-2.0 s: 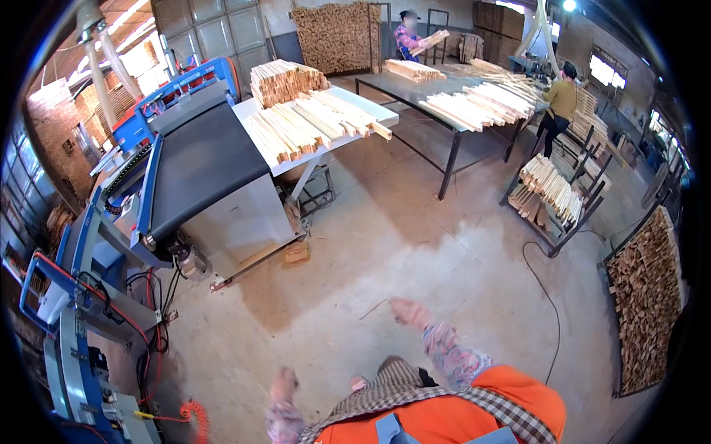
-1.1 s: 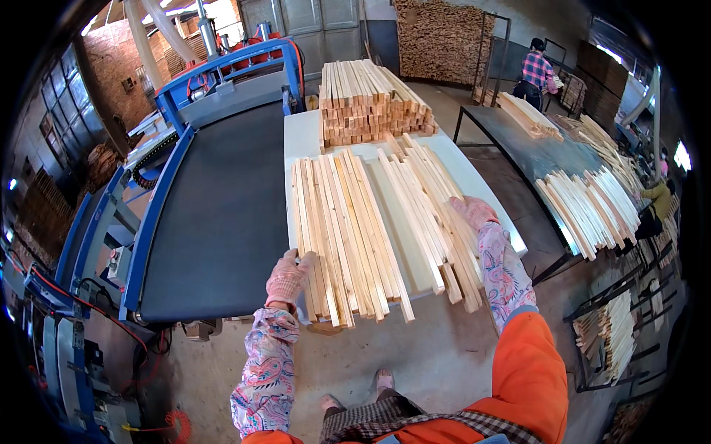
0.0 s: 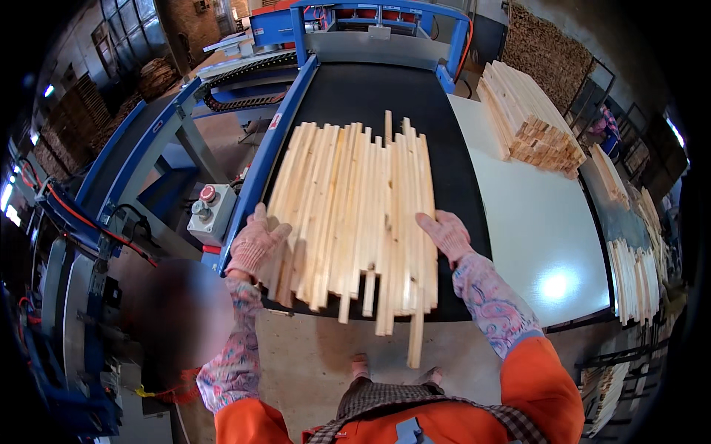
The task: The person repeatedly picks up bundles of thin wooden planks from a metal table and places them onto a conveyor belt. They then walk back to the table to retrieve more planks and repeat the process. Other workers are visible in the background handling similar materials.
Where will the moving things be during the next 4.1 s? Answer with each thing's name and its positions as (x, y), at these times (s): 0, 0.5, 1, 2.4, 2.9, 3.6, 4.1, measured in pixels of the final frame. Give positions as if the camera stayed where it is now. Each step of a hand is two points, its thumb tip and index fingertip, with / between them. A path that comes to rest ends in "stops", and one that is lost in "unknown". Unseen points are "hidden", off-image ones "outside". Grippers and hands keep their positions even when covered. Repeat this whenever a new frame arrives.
wide bundle of wooden planks: (353, 222) (337, 202) hidden hidden hidden hidden hidden
left hand: (291, 231)/(268, 214) (303, 326)/(297, 285) (541, 391)/(535, 380) (614, 303)/(606, 296) (608, 294)/(601, 291) (608, 286)/(598, 283) (604, 279)/(593, 272)
right hand: (422, 218)/(426, 224) (383, 201)/(396, 187) (465, 345)/(457, 322) (630, 331)/(630, 331) (631, 331)/(630, 333) (627, 327)/(623, 330) (627, 277)/(625, 278)

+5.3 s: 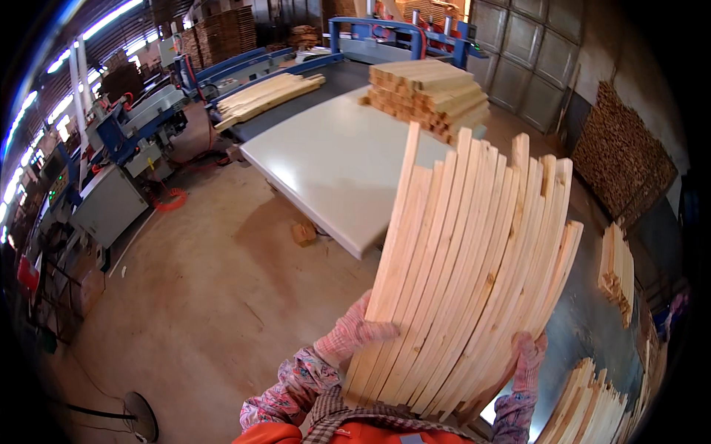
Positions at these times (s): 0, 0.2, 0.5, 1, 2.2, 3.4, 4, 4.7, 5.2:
wide bundle of wooden planks: (461, 272) (433, 250) (387, 212) (367, 194) (333, 161) (381, 189) (385, 181) (390, 191) (390, 191)
single wooden plank: hidden hidden hidden hidden hidden hidden hidden (335, 149) (317, 121)
left hand: (401, 331)/(397, 292) (377, 298)/(369, 256) (335, 202)/(324, 177) (330, 166)/(324, 158) (281, 168)/(296, 151) (260, 155)/(274, 141) (270, 146)/(280, 141) (278, 144)/(279, 146) (247, 125)/(252, 121)
right hand: (525, 337)/(532, 319) (503, 293)/(506, 275) (450, 227)/(450, 228) (404, 208)/(434, 212) (306, 168)/(336, 167) (334, 195)/(360, 183) (336, 185)/(368, 174) (294, 189)/(311, 174) (307, 120)/(322, 116)

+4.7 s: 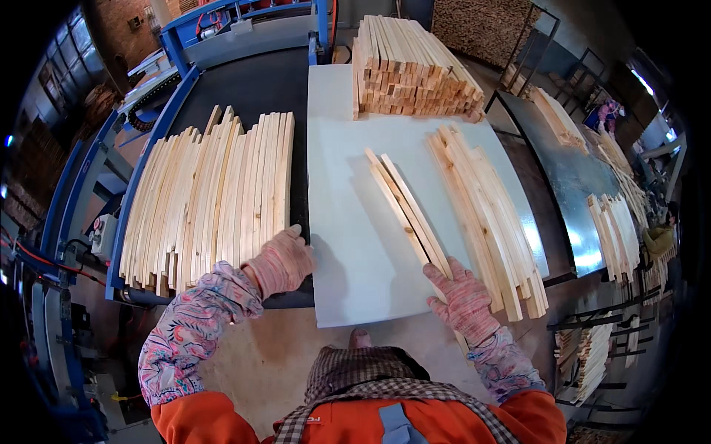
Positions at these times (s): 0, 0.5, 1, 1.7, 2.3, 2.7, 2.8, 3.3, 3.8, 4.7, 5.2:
wide bundle of wooden planks: (489, 216) (489, 216) (489, 216) (489, 216) (489, 216) (489, 216) (489, 216) (478, 222) (478, 214) (456, 253) (320, 242)
single wooden plank: (417, 216) (310, 189) (321, 194) (389, 218) (398, 218) (448, 214) (448, 220) (449, 222) (428, 221) hidden hidden
left hand: (296, 266)/(296, 266) (259, 298)/(266, 287) (145, 304)/(148, 292) (106, 252)/(90, 246) (104, 248)/(90, 235) (347, 265)/(349, 239) (417, 255)/(404, 238) (458, 246)/(439, 220) (437, 247)/(423, 209) (445, 259)/(425, 232) (303, 249)/(289, 233)
right hand: (434, 300)/(431, 268) (295, 199)/(306, 175) (328, 231)/(343, 239) (405, 267)/(413, 262) (415, 288)/(424, 286) (461, 271)/(474, 250) (461, 270)/(474, 252) (500, 214)/(509, 203) (473, 254)/(478, 215) (473, 257)/(477, 246) (336, 242)/(348, 230)

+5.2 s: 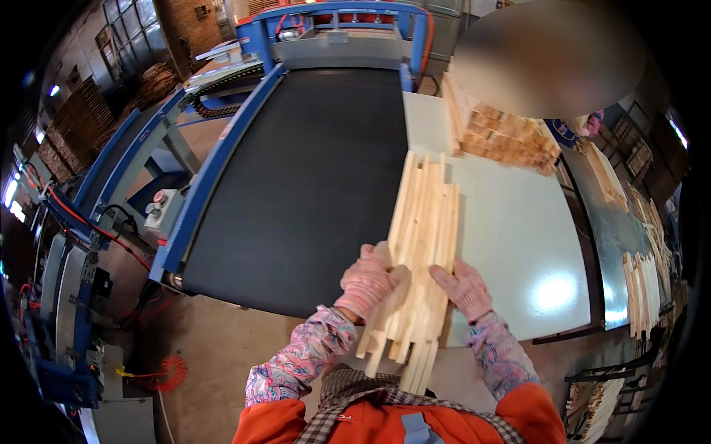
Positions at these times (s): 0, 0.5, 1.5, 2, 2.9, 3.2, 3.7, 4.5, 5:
wide bundle of wooden planks: (417, 266) (221, 195) hidden hidden hidden hidden hidden hidden (216, 201)
left hand: (402, 270)/(386, 252) (207, 236)/(190, 210) (523, 439)/(523, 436) (592, 380)/(587, 385) (644, 298)/(640, 303) (642, 304)/(637, 306) (647, 301)/(641, 300) (642, 296)/(632, 289) (648, 294)/(637, 280)
right hand: (435, 269)/(443, 259) (236, 202)/(249, 207) (502, 435)/(498, 422) (558, 389)/(554, 384) (661, 325)/(658, 328) (651, 320)/(650, 325) (654, 320)/(653, 324) (649, 296)/(645, 299) (651, 292)/(648, 290)

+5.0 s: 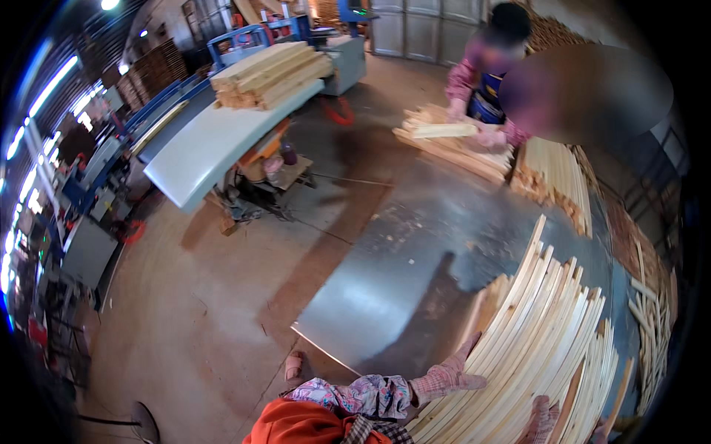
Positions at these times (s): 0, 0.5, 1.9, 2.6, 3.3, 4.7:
bundle of wooden planks: (517, 355) (256, 183) (170, 135) (174, 136) (175, 124) (175, 124)
left hand: (486, 382)/(477, 331) (199, 244)/(193, 205) (156, 135)/(161, 127) (147, 138)/(151, 133) (125, 173)/(138, 183) (307, 352)/(327, 360)
right hand: (540, 396)/(544, 389) (306, 217)/(337, 193) (180, 125)/(192, 127) (180, 136)/(189, 138) (143, 185)/(150, 174) outside/(354, 443)

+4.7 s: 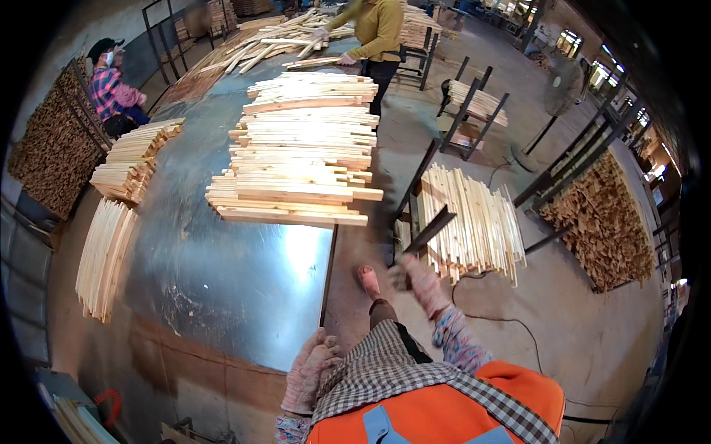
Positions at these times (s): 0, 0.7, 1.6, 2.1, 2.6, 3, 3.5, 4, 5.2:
narrow bundle of knotty wooden planks: (306, 120) (309, 104) (309, 108) (308, 140) (191, 279) outside outside outside hidden
left hand: (321, 346)/(324, 328) (329, 125)/(314, 129) (327, 101)/(302, 124) (315, 140)/(292, 152) (251, 308)/(213, 348) outside outside outside unknown
right hand: (404, 254)/(396, 264) (317, 82)/(323, 73) (317, 91)/(329, 92) (319, 121)/(328, 130) (213, 251)/(210, 253) outside outside outside unknown

